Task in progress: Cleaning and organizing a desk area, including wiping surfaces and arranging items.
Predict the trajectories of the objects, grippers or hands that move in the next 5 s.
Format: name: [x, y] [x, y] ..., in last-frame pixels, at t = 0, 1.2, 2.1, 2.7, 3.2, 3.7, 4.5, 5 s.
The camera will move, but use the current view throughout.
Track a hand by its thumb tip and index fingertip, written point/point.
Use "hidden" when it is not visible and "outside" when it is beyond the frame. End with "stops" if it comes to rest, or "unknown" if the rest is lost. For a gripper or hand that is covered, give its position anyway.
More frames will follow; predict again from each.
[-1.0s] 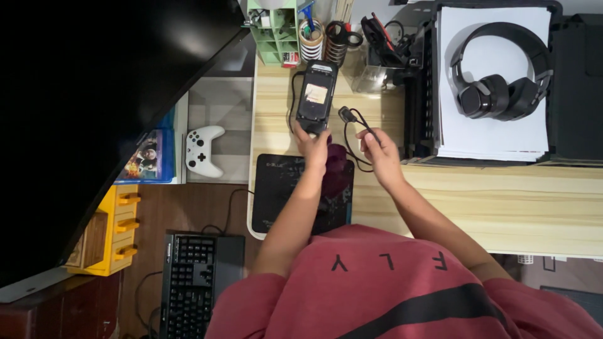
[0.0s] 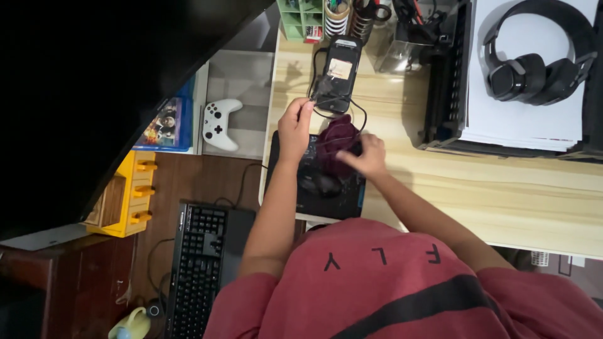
black power cord with plug: [328, 94] [378, 127] [381, 136] [350, 129] [366, 137] [378, 132] [371, 136] [366, 111]
maroon cloth: [337, 146] [392, 128] [381, 134] [378, 146] [371, 143] [381, 134] [367, 139] [385, 124]
left hand: [310, 104]/[311, 103] [373, 134]/[368, 127] [381, 142]/[373, 137] [382, 145]/[380, 138] [372, 129]/[368, 131] [374, 132]/[369, 131] [373, 127]/[362, 138] [363, 116]/[360, 123]
right hand: [342, 154]/[360, 137] [421, 114]/[415, 103] [400, 113]/[397, 105] [384, 129]/[383, 124] [380, 144]/[376, 123] [412, 112]/[410, 104] [378, 140]/[372, 124] [422, 102]/[415, 96]

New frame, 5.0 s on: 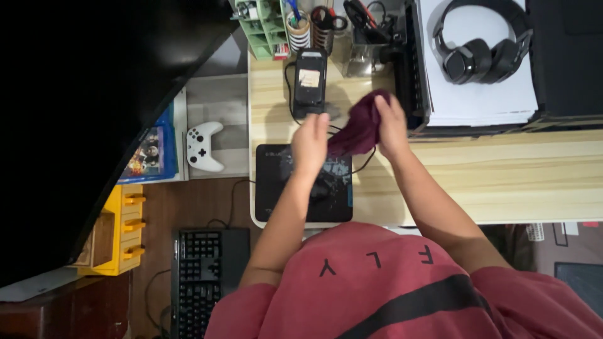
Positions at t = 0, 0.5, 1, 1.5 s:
black power cord with plug: [329, 111] [387, 76] [421, 59] outside
maroon cloth: [360, 127] [380, 181] stops
left hand: [326, 116]/[326, 123] [371, 97]/[370, 74] [390, 132]/[391, 137] outside
right hand: [379, 98]/[373, 93] [369, 91]/[359, 94] outside/[403, 7] outside

